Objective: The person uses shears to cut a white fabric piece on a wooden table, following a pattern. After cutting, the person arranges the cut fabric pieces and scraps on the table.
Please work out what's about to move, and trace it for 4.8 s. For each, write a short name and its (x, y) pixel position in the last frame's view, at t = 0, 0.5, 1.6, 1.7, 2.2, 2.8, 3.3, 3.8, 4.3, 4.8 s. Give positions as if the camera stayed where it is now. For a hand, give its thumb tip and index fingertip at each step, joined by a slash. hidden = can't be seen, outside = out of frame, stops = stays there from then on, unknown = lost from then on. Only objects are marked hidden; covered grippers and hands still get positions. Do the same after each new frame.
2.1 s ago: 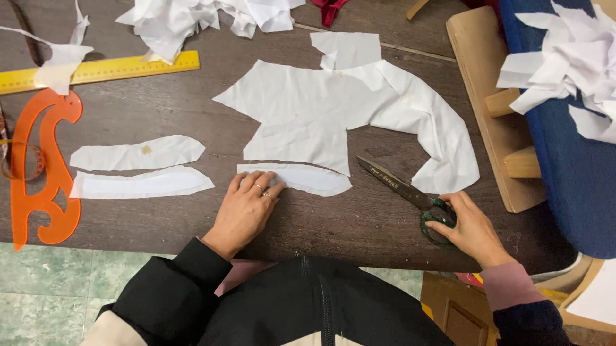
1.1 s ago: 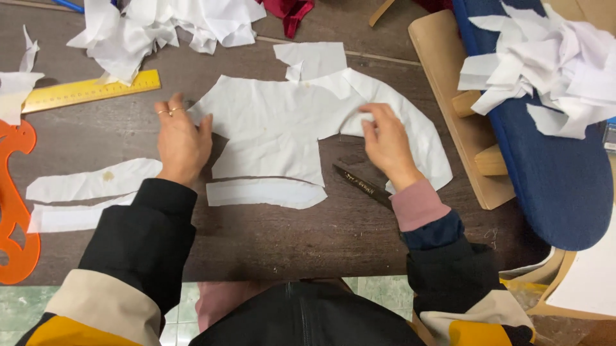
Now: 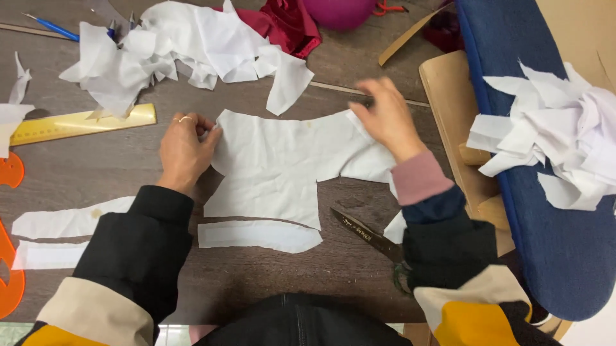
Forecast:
large white fabric piece: (313, 154) (321, 119) (307, 135) (306, 133) (325, 112) (329, 109) stops
white fabric collar strip: (260, 235) (260, 235) (260, 235) (260, 235) (260, 235) (252, 233) (231, 229) (205, 230) (201, 233) (210, 228)
curved white pattern strip: (260, 235) (260, 235) (260, 235) (260, 235) (260, 235) (250, 234) (228, 229) (206, 231) (202, 233) (232, 228)
left hand: (219, 133)/(209, 133) (226, 108)/(206, 83) (211, 120)/(223, 116) (221, 116)/(229, 109) (228, 112)/(200, 69) (301, 231)/(301, 215) (275, 207)/(269, 205) (192, 213)/(173, 208) (217, 276)/(213, 261) (202, 254)/(217, 239)
right hand: (350, 109)/(357, 88) (407, 105)/(417, 87) (406, 106)/(396, 112) (396, 108)/(395, 101) (422, 103)/(416, 83) (350, 179)/(346, 171) (349, 197)/(344, 191) (313, 212)/(307, 207) (288, 227)/(281, 222) (279, 248)/(271, 243)

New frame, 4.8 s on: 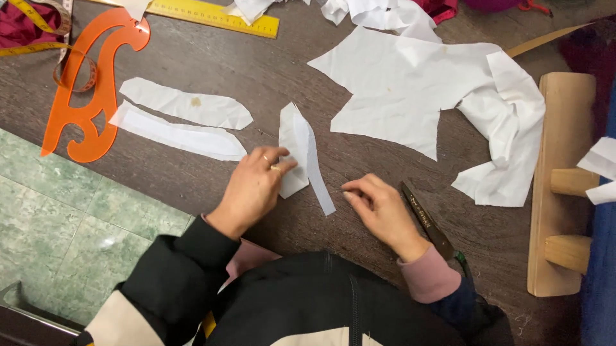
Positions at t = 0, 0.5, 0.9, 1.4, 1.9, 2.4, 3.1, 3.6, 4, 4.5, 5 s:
white fabric collar strip: (291, 154) (291, 155) (306, 155) (310, 171) stops
curved white pattern strip: (311, 161) (311, 159) (327, 150) (324, 150) (316, 145) (295, 165) (306, 167) (307, 168) (310, 173) (307, 183) (307, 183)
left hand: (276, 174)/(293, 166) (276, 189)/(266, 182) (331, 243)/(334, 222) (298, 173)/(305, 160) (285, 128)/(307, 145) (284, 130)/(274, 137) (277, 147)/(273, 159) (290, 170)/(293, 154) (292, 187)/(296, 169) (291, 189)/(297, 171) (329, 142)/(324, 127)
right hand: (349, 196)/(343, 189) (324, 209)/(332, 192) (345, 194)/(354, 180) (350, 191)/(355, 178) (356, 185)/(354, 178) (324, 199)/(323, 199) (348, 192)/(349, 194) (343, 191)/(350, 195) (355, 187)/(367, 185) (402, 177)/(405, 189) (422, 209)/(433, 200)

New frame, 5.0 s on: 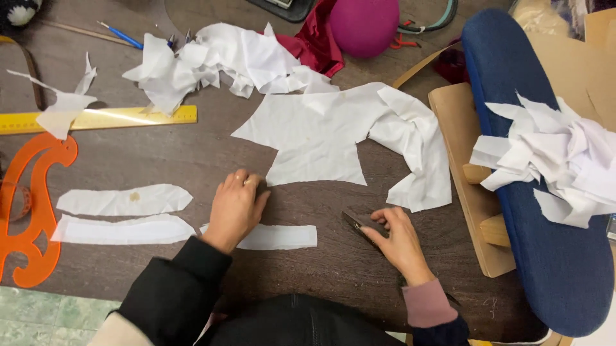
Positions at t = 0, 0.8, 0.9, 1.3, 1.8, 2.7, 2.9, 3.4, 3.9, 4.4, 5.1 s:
large white fabric piece: (351, 125) (351, 125) (351, 125) (351, 125) (351, 125) (351, 125) (351, 125) (351, 125) (351, 125) (351, 125) (436, 116)
broad white fabric scrap: (265, 60) (265, 60) (265, 60) (265, 60) (264, 29) (567, 125) (553, 133) stops
left hand: (266, 196)/(259, 184) (264, 182)/(257, 177) (264, 182)/(257, 177) (263, 181)/(256, 175) (262, 180)/(255, 175) (265, 178)/(255, 179) (264, 178)/(256, 178) (263, 177)/(258, 174) (267, 173)/(259, 171) stops
right hand: (365, 231)/(373, 220) (365, 241)/(374, 231) (363, 222)/(371, 217) (285, 144)/(275, 130) (296, 34)/(285, 27) outside outside (300, 181)/(295, 172) (341, 153)/(331, 142) (277, 185)/(268, 177) (500, 123)/(491, 109)

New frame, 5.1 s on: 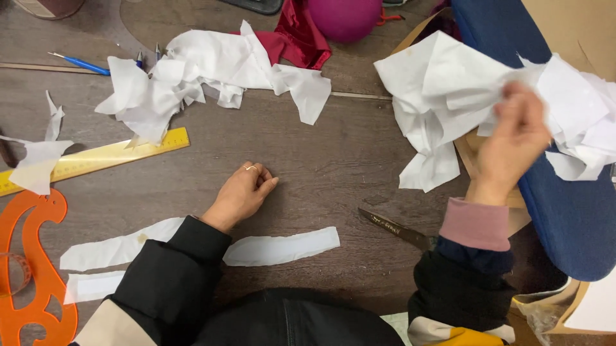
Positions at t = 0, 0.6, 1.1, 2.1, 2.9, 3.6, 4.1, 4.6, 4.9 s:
large white fabric piece: (443, 96) (408, 121) stops
jagged narrow-waisted white fabric scrap: (138, 99) (138, 99) (138, 99) (92, 76) (267, 153) stops
long translucent white fabric scrap: hidden hidden hidden (139, 111) (144, 100) (163, 115) (174, 118) (117, 77) (162, 102)
left hand: (275, 180)/(267, 185) (275, 183)/(269, 183) (153, 166)/(152, 163) (5, 10)/(27, 49) (178, 140)/(179, 124) (86, 66)/(109, 80) (138, 114)/(147, 103) (85, 31)/(88, 68) (110, 38)/(117, 77)
right hand: (520, 98)/(508, 84) (343, 148)/(339, 140) (317, 165)/(318, 168) (316, 163)/(315, 172) (319, 163)/(318, 166) (320, 163)/(318, 167) (320, 163)/(318, 167) (318, 161)/(319, 169) (273, 141)/(271, 117)

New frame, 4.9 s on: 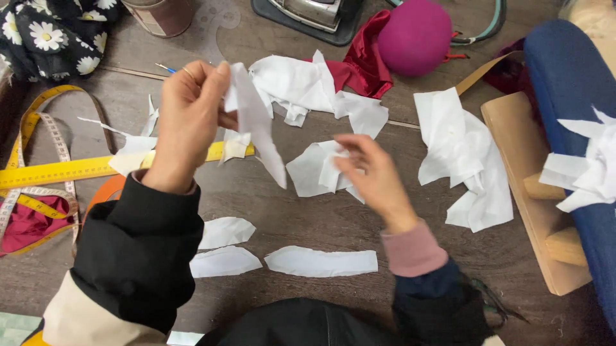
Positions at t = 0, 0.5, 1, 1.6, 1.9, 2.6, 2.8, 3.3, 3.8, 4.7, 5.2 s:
long translucent white fabric scrap: (255, 120) (266, 149) (283, 162) (147, 130) (136, 119) (152, 100) (159, 85) stops
small crumpled stained white scrap: (236, 145) (236, 145) (236, 145) (236, 145) (236, 145) (236, 145) (236, 145) (237, 129) (147, 113) (174, 120) (160, 123)
white scrap with thin tails: (133, 154) (133, 154) (133, 154) hidden hidden (108, 124) (113, 121) (118, 124) stops
left hand: (226, 65)/(224, 96) (213, 114)/(221, 134) (257, 155)/(258, 149) (144, 135)/(142, 128) (148, 132)/(145, 119) (166, 118)/(160, 109) (168, 128)/(148, 99) (237, 132)/(236, 127) (147, 122)/(142, 103) (175, 111)/(168, 113) (291, 176)/(288, 168)
right hand: (334, 162)/(335, 139) (324, 156)/(326, 148) (322, 158)/(317, 151) (361, 163)/(351, 164) (364, 167)/(355, 167) (361, 167)/(353, 169) (368, 169)/(359, 171) (367, 170)/(357, 172) (370, 171)/(360, 173) (373, 176)/(367, 176) (365, 188)/(364, 184)

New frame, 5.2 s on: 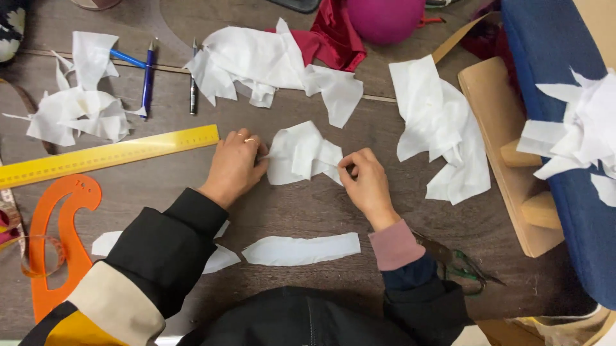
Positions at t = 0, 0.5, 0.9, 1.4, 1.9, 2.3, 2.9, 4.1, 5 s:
jagged narrow-waisted white fabric scrap: (304, 155) (304, 166) (296, 171) (291, 173) (305, 163) (308, 148) (305, 169) (314, 170) (308, 174)
left hand: (264, 163)/(260, 155) (253, 166)/(251, 151) (251, 169)/(248, 161) (245, 165)/(240, 164) (254, 167)/(252, 157) (257, 178)/(265, 172) (255, 175)/(252, 169) (278, 212)/(289, 200) (258, 193)/(269, 182)
right hand: (343, 171)/(342, 167) (374, 155)/(375, 149) (383, 142)/(388, 131) (342, 171)/(332, 167) (400, 150)/(387, 144) (397, 167)/(387, 162) (370, 158)/(371, 163) (393, 182)/(386, 170) (361, 180)/(346, 167)

